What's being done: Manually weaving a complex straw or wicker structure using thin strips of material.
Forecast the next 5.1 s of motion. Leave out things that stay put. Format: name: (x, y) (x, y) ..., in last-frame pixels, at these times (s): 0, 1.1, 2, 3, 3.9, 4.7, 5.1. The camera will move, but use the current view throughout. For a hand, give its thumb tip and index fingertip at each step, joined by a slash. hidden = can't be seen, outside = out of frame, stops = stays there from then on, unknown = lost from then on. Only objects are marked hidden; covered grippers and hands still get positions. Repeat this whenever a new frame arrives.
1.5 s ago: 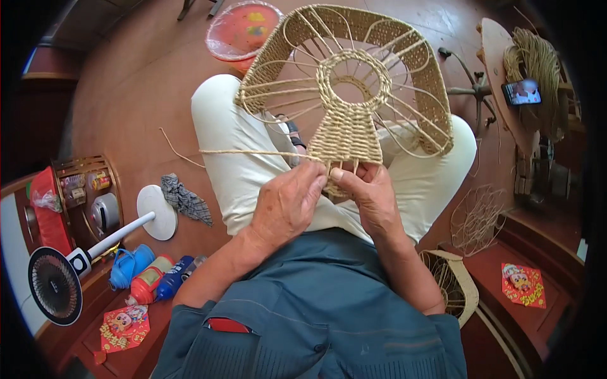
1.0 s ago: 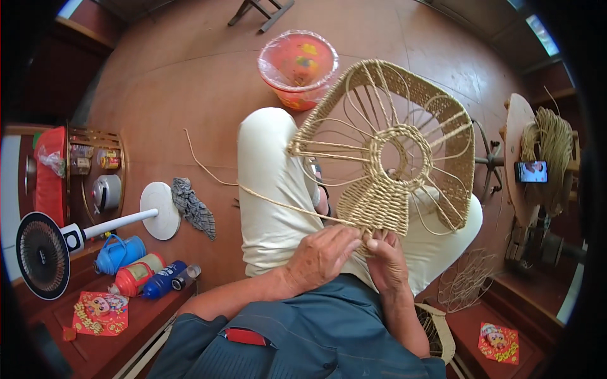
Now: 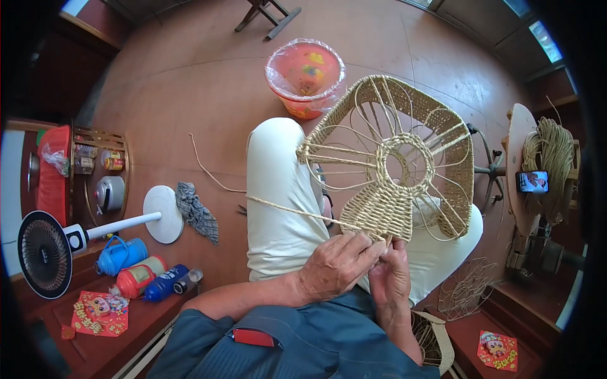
long twisted straw cord: (280, 208) (305, 213) (282, 197) (283, 195) (310, 222) (421, 248) (430, 264)
left hand: (368, 260)/(383, 241) (364, 248)/(374, 237) (381, 250)/(381, 241) (384, 247)/(383, 236) (388, 252)/(395, 246) (396, 254)/(387, 250) (395, 254)/(388, 249)
right hand: (384, 249)/(388, 223) (382, 241)/(385, 227) (402, 248)/(399, 221) (406, 236)/(421, 223) (439, 264)/(444, 254) (491, 280)/(492, 286) (489, 298)/(488, 302)

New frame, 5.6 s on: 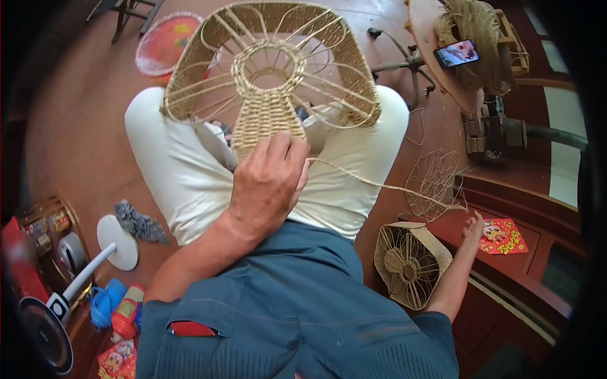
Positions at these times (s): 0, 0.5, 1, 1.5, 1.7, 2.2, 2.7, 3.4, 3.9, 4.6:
long twisted straw cord: (379, 185) (356, 170) (361, 172) (366, 182) (218, 156) (162, 195) (180, 156) (179, 152) (153, 159) (150, 163)
left hand: (302, 165)/(297, 156) (294, 163)/(305, 136) (288, 159)/(284, 142) (254, 153)/(246, 137) (122, 135)/(127, 124) (36, 177)/(37, 175) (277, 160)/(285, 150) (291, 154)/(296, 111) (221, 139)/(223, 123) (226, 128)/(224, 118)
right hand: (476, 210)/(476, 214) (399, 162)/(404, 152) (299, 179)/(304, 167) (285, 171)/(290, 163) (290, 166)/(294, 162) (299, 159)/(295, 163) (306, 157)/(298, 156) (300, 160)/(307, 149) (280, 155)/(285, 134) (276, 154)/(280, 134)

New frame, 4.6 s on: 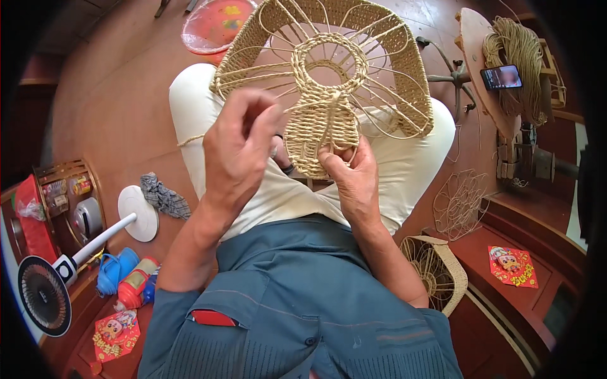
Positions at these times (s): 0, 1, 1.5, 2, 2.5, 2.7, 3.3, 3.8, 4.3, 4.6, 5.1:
woven straw basket on wire frame: (327, 83) (319, 80) (319, 78) (310, 64) (322, 58) (324, 53) (322, 46) (317, 72) (328, 82) stops
long twisted straw cord: (192, 139) (244, 125) (251, 124) (280, 132) hidden hidden hidden (238, 121) (224, 127) (224, 127) (274, 114)
left hand: (282, 115)/(281, 105) (306, 157)/(299, 152) (295, 165)/(300, 163) (252, 124)/(253, 121) (299, 90)/(286, 103) (333, 93)/(315, 97) (338, 87)/(324, 77) (197, 125)/(199, 121) (286, 149)/(283, 127) (286, 149)/(287, 131) (214, 140)/(228, 129)
right hand: (326, 149)/(331, 130) (321, 154)/(315, 138) (319, 156)/(317, 133) (303, 147)/(332, 127) (277, 154)/(283, 144) (268, 147)/(265, 135) (267, 139)/(269, 125) (292, 168)/(293, 158) (296, 166)/(299, 158) (310, 169)/(311, 152) (369, 139)/(375, 134)

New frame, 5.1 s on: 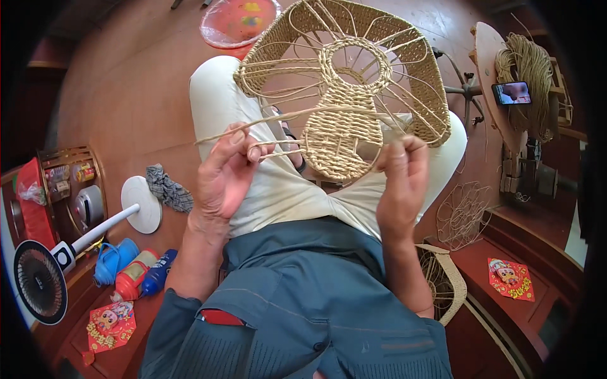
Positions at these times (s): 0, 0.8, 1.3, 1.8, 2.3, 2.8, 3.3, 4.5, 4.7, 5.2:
long twisted straw cord: (299, 113) (384, 161) (211, 152) (170, 146) (147, 173) (239, 113) (239, 129) (170, 150) (165, 146) (246, 89)
left hand: (235, 134)/(248, 124) (215, 102)/(250, 103) (113, 131)/(120, 135) (62, 137)/(70, 137) (65, 171)/(69, 168) (280, 159)/(286, 157) (322, 135)/(316, 120) (57, 149)/(57, 145) (40, 154)/(42, 154) (313, 149)/(316, 141)
right hand: (390, 145)/(395, 141) (501, 190)/(501, 200) (483, 163)/(484, 159) (283, 155)/(280, 140) (293, 150)/(291, 147) (331, 138)/(343, 141) (326, 148)/(332, 143) (297, 153)/(305, 149) (302, 148)/(312, 146) (336, 135)/(347, 135)

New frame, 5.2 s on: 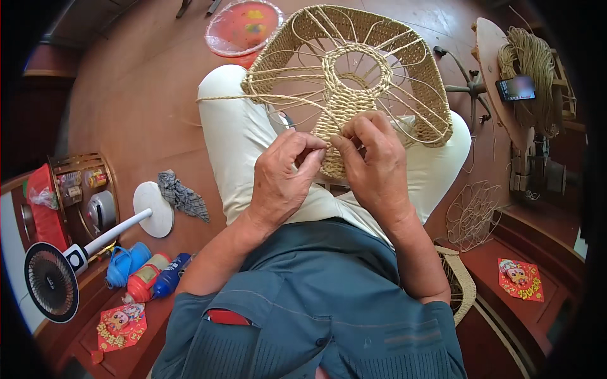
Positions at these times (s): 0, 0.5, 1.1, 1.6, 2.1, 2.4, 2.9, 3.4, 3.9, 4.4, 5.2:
woven straw basket on wire frame: (354, 87) (350, 90) (347, 87) (348, 87) (341, 87) (336, 88) (331, 86) (331, 88) (330, 88) (329, 88) (334, 91)
long twisted straw cord: (251, 97) (252, 108) (249, 119) (242, 130) (239, 139) (248, 140) (256, 140) (251, 142) (255, 145) stops
left hand: (318, 153)/(320, 144) (320, 165)/(325, 150) (321, 160)/(322, 153) (321, 161)/(318, 153) (320, 161)/(323, 152) (329, 168)/(345, 150) (339, 173)/(346, 154) (338, 174)/(340, 159) stops
right hand: (339, 138)/(350, 137) (352, 139)/(359, 132) (339, 150)/(335, 137) (339, 156)/(341, 133) (347, 152)/(355, 132) (349, 154)/(355, 133) (374, 158)/(355, 137) (356, 155)/(353, 136) (356, 157)/(358, 143) (352, 157)/(346, 136) (360, 165)/(367, 143)

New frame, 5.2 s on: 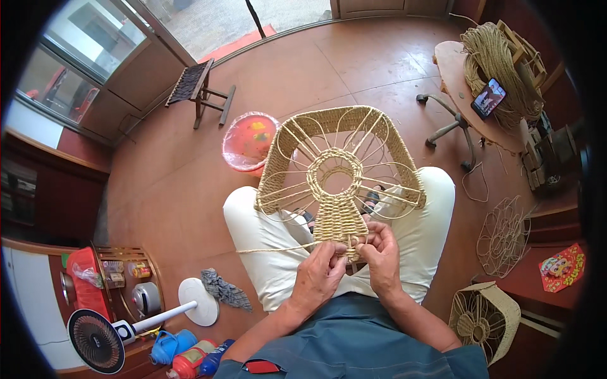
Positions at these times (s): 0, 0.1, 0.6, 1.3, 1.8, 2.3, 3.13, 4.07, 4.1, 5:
long twisted straw cord: (275, 249) (274, 249) (274, 244) (281, 244) (386, 230) (446, 231) (406, 244) (417, 256) (418, 257) (279, 226)
left hand: (345, 260)/(342, 249) (344, 259)/(343, 249) (344, 260)/(342, 250) (343, 259)/(343, 243) (358, 249)/(355, 244) (370, 245)/(357, 247) (360, 242)/(369, 216) (346, 246)/(349, 241) (346, 246)/(349, 242) (208, 174)/(202, 161)
right hand: (361, 247)/(365, 226) (361, 247)/(364, 226) (358, 241)/(367, 222) (374, 239)/(382, 228) (440, 225)/(446, 213) (520, 218)/(524, 223) (367, 261)/(361, 237) (352, 249)/(359, 228) (352, 249)/(358, 230) (367, 236)/(368, 233)

